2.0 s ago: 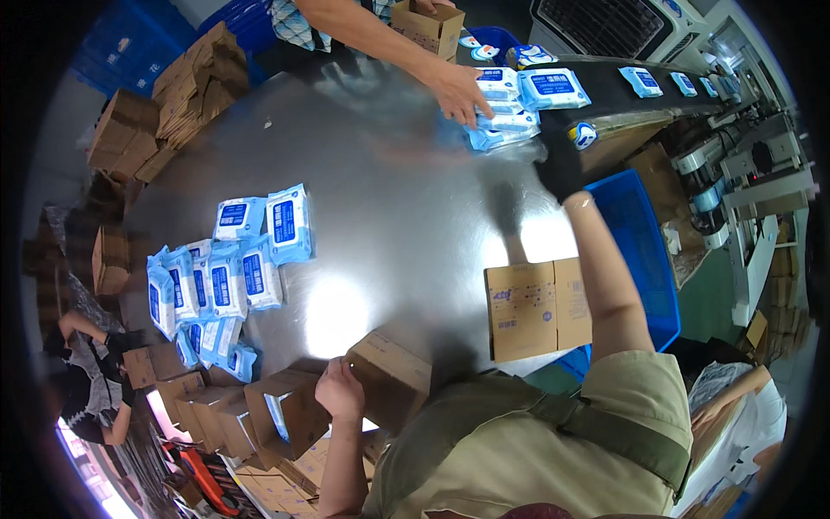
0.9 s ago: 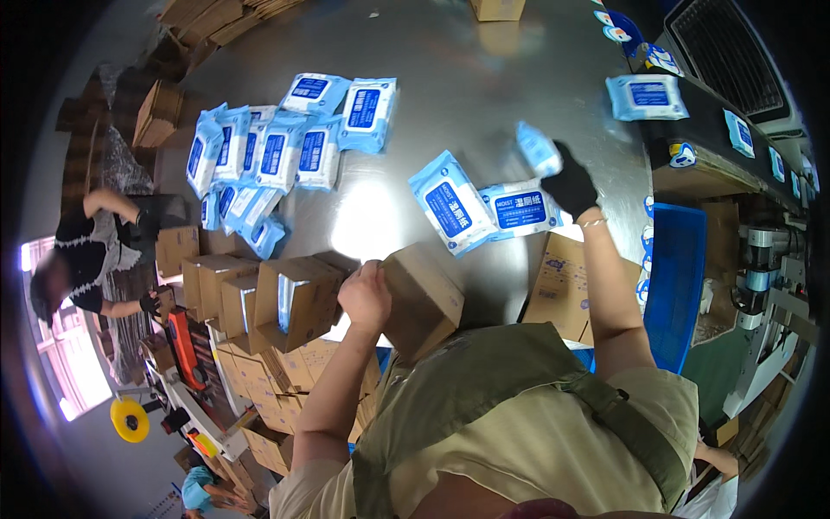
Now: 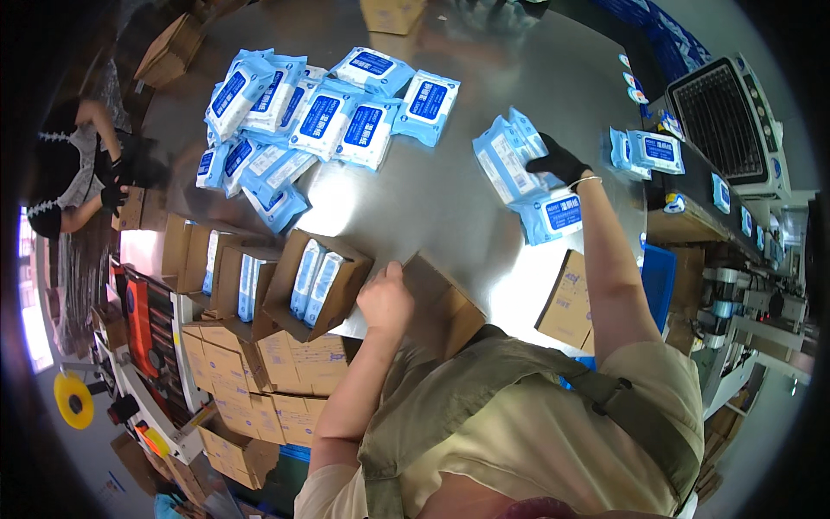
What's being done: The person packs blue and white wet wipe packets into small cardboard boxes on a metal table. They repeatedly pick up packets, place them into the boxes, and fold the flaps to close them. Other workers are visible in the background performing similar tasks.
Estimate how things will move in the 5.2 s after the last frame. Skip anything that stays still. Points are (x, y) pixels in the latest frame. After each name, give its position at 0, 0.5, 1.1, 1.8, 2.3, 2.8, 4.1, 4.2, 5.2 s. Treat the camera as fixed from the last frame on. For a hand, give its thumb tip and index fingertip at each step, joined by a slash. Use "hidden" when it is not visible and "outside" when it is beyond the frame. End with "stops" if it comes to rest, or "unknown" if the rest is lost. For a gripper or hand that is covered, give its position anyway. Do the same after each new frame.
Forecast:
small cardboard box: (441, 309) (470, 295) (446, 288) (373, 306) (340, 277) (226, 266) stops
small cardboard box: (571, 305) (571, 305) (571, 305) (571, 305) (571, 305) (578, 299) (470, 304) (471, 301) (391, 311)
pair of wet wipe packets: (512, 158) (492, 215) (470, 306) (369, 311) (326, 276) hidden hidden hidden hidden
stack of wet wipe packets: hidden hidden (662, 169) (590, 112) (430, 104) stops
left hand: (394, 283)/(395, 277) (416, 261)/(411, 256) (453, 328)/(455, 305) (380, 342)/(375, 345) (336, 310)/(329, 316) (285, 222)/(263, 216) (456, 307)/(452, 281) (456, 303)/(451, 279) (362, 297)/(360, 288)
right hand: (524, 175)/(527, 137) (501, 251)/(539, 193) (483, 296)/(476, 261) (599, 111)/(597, 107) (443, 103)/(463, 86) (613, 274)/(620, 279) (510, 301)/(533, 265) (517, 306)/(537, 274) (465, 250)/(468, 215)

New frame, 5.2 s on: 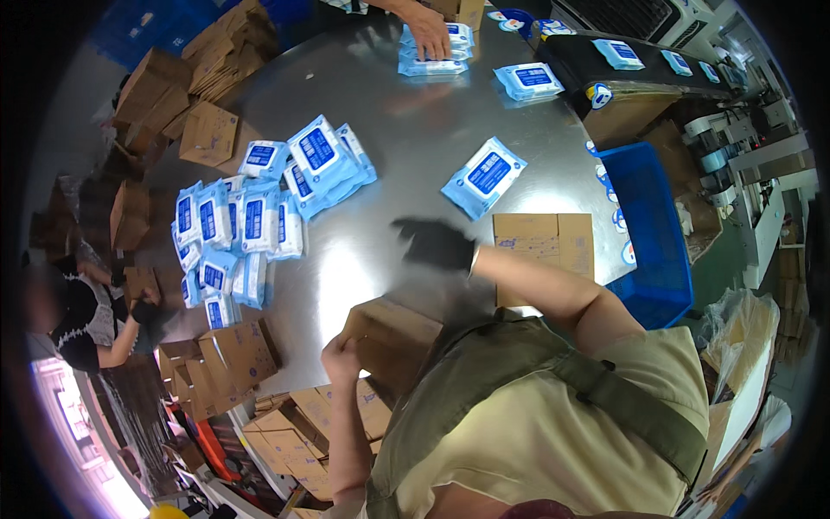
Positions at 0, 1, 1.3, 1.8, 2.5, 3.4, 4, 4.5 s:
small cardboard box: (392, 340) (401, 328) (395, 324) (392, 335) (396, 331) (395, 339) (277, 375) (269, 377)
pair of wet wipe packets: (528, 83) (459, 90) (411, 134) (387, 180) (434, 227) (391, 353) (259, 378) (258, 381)
stack of wet wipe packets: hidden hidden hidden hidden hidden (506, 95) (522, 72) (338, 148)
left hand: (353, 339)/(350, 333) (354, 347)/(353, 348) (354, 343)/(352, 340) (358, 333)/(358, 326) (360, 316)/(363, 318) (423, 360)/(398, 334) (280, 390)/(274, 396) (281, 390)/(278, 400)
right hand: (407, 260)/(394, 230) (453, 92)/(463, 73) (426, 159)/(423, 128) (399, 186)/(391, 137) (447, 230)/(464, 178) (391, 325)/(370, 299) (544, 56)/(550, 58) (350, 140)/(366, 121)

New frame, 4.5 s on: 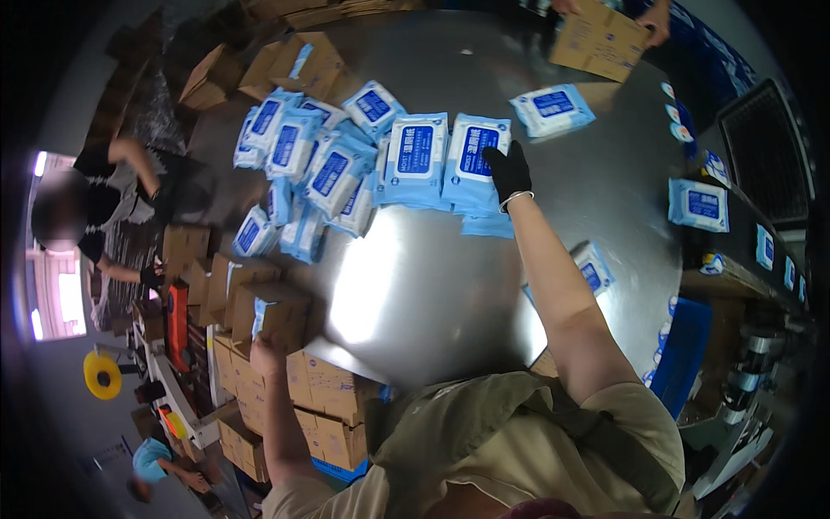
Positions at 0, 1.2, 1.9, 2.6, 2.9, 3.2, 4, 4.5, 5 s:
small cardboard box: (272, 318) (254, 304) stops
small cardboard box: (547, 366) (573, 374) (438, 373) (463, 321) (437, 322) (442, 358) (443, 350) (448, 354) (453, 344)
pair of wet wipe packets: (261, 318) (238, 300) stops
stack of wet wipe packets: (477, 166) (430, 159) stops
pair of wet wipe packets: hidden hidden hidden hidden hidden (681, 233) (665, 195) (588, 239) (577, 214)
left hand: (276, 332)/(267, 337) (538, 329)/(533, 323) (417, 385)/(421, 358) (455, 347)/(455, 314) (401, 311)/(411, 304) (416, 319)/(419, 310) (401, 329)/(398, 327) (406, 325)/(404, 324) (409, 325)/(406, 317)
right hand: (487, 152)/(510, 141) (641, 367)/(631, 353) (465, 340)/(478, 320) (505, 376)/(526, 340) (460, 341)/(470, 315) (513, 327)/(520, 288) (670, 206)/(674, 172) (586, 260)/(579, 225) (581, 222)/(587, 175)

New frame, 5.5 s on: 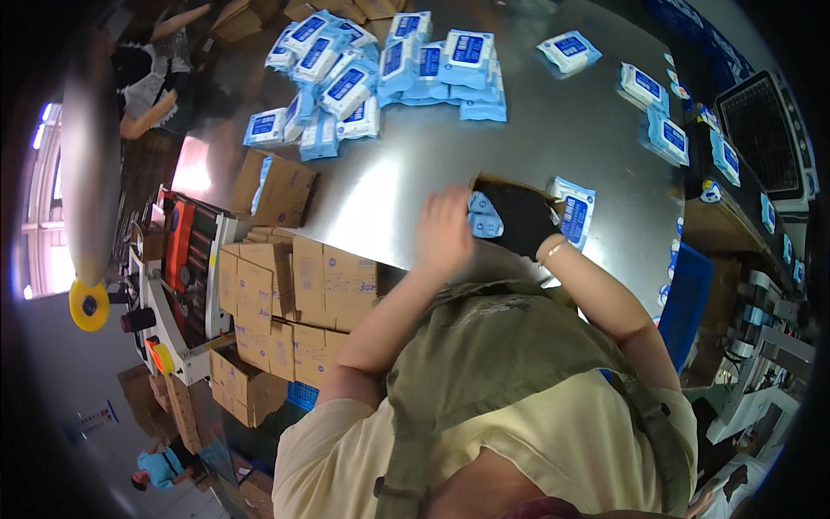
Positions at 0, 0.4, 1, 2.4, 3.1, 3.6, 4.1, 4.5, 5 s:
small cardboard box: (506, 214) (371, 187) (241, 207) stops
stack of flattened cartons: hidden (236, 293) (244, 292) (409, 284) (504, 272) (502, 269) (497, 260) (417, 224) (351, 183)
single wet wipe packet: (572, 213) (572, 213) hidden (527, 215) (463, 68) stops
pair of wet wipe packets: (485, 215) (373, 184) (260, 190) stops
stack of wet wipe packets: hidden hidden hidden (661, 129) (661, 129) (641, 119) (530, 105) (533, 98) (471, 61)
left hand: (467, 215)/(467, 190) (387, 221)/(382, 209) (260, 321)/(268, 325) (367, 264)/(387, 243) (466, 248)/(477, 227) (461, 255)/(473, 226) (455, 257)/(468, 226) (371, 223)/(376, 200) (307, 184)/(302, 166)
right hand: (485, 224)/(485, 191) (539, 190)/(532, 166) (273, 258)/(269, 228) (498, 242)/(550, 212) (621, 134)/(621, 129) (684, 115)/(683, 113) (543, 86)/(552, 78) (549, 85)/(556, 80) (491, 54)/(499, 45)

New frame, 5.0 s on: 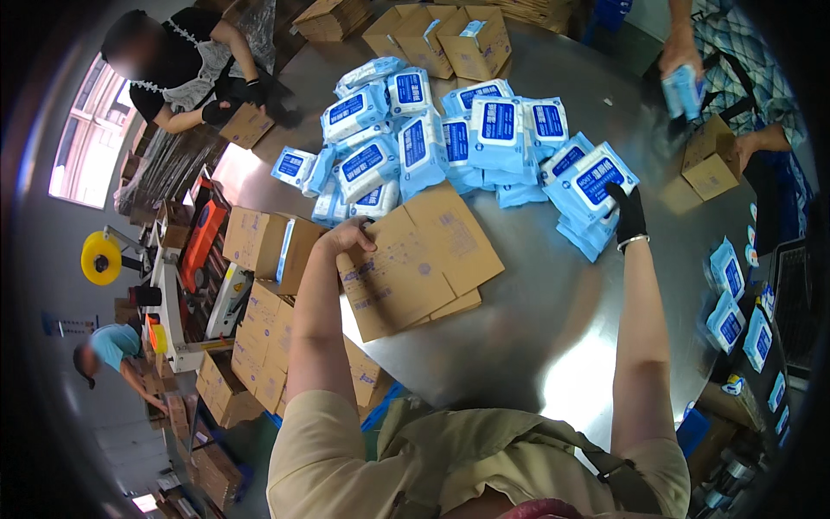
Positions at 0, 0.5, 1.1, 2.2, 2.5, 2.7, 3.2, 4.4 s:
stack of flattened cartons: (418, 262) (480, 297) (548, 342) (615, 407) stops
small cardboard box: hidden hidden hidden (512, 365) (520, 346) (525, 327) (517, 345) (498, 354)
stack of wet wipe packets: (591, 192) (527, 160) (513, 141) (513, 141) (513, 141) (513, 141) (513, 141) hidden
bunch of wet wipe packets: hidden hidden hidden hidden hidden hidden (753, 330) (586, 175)
left hand: (372, 249)/(371, 221) (435, 284)/(445, 263) (524, 343)/(507, 324) (486, 386)/(500, 371) (511, 358)/(505, 339) (513, 372)/(525, 342) (516, 308)/(520, 293) (481, 315)/(479, 311)
right hand: (610, 187)/(617, 173) (536, 154)/(555, 148) (587, 339)/(603, 318) (523, 353)/(574, 310) (544, 392)/(560, 362) (537, 390)/(548, 357) (541, 349)/(564, 309) (625, 197)/(639, 183)

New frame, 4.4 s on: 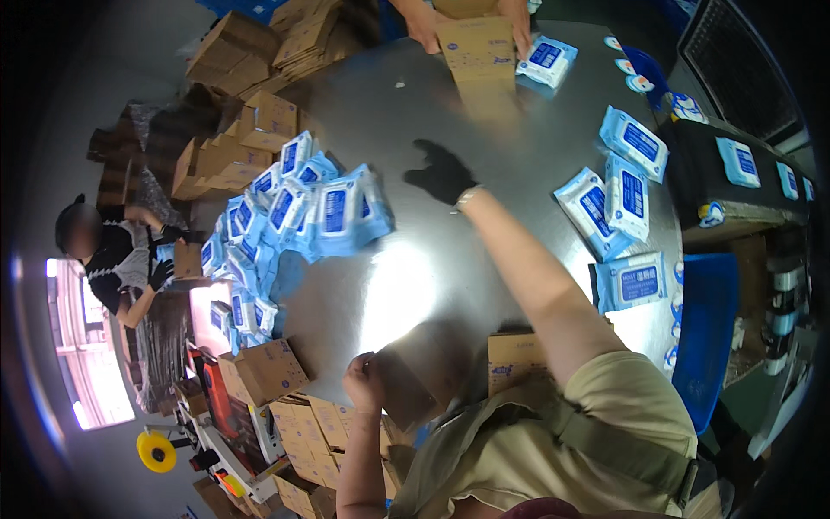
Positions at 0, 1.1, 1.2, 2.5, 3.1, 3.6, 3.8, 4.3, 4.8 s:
small cardboard box: (418, 374) (414, 361) (414, 362) (293, 380) (291, 387) stops
small cardboard box: hidden hidden hidden (561, 340) (485, 408) (386, 401) (390, 400) (398, 399) (392, 346)
bunch of wet wipe packets: (348, 210) (329, 230) stops
pair of wet wipe packets: (607, 205) (507, 265) (501, 267) (272, 390) stops
left hand: (371, 361)/(370, 357) (376, 348)/(377, 346) (377, 347)/(377, 347) (288, 372)/(270, 373) (429, 369)/(434, 362) (339, 403)/(339, 382) (346, 411)/(342, 387) (378, 396)/(376, 396) (369, 370)/(373, 353)
right hand: (425, 172)/(439, 140) (527, 255)/(521, 209) (520, 258)/(515, 214) (590, 333)/(620, 308) (574, 376)/(585, 352) (411, 375)/(391, 358) (428, 375)/(417, 338) (412, 384)/(421, 341) (451, 379)/(468, 326)

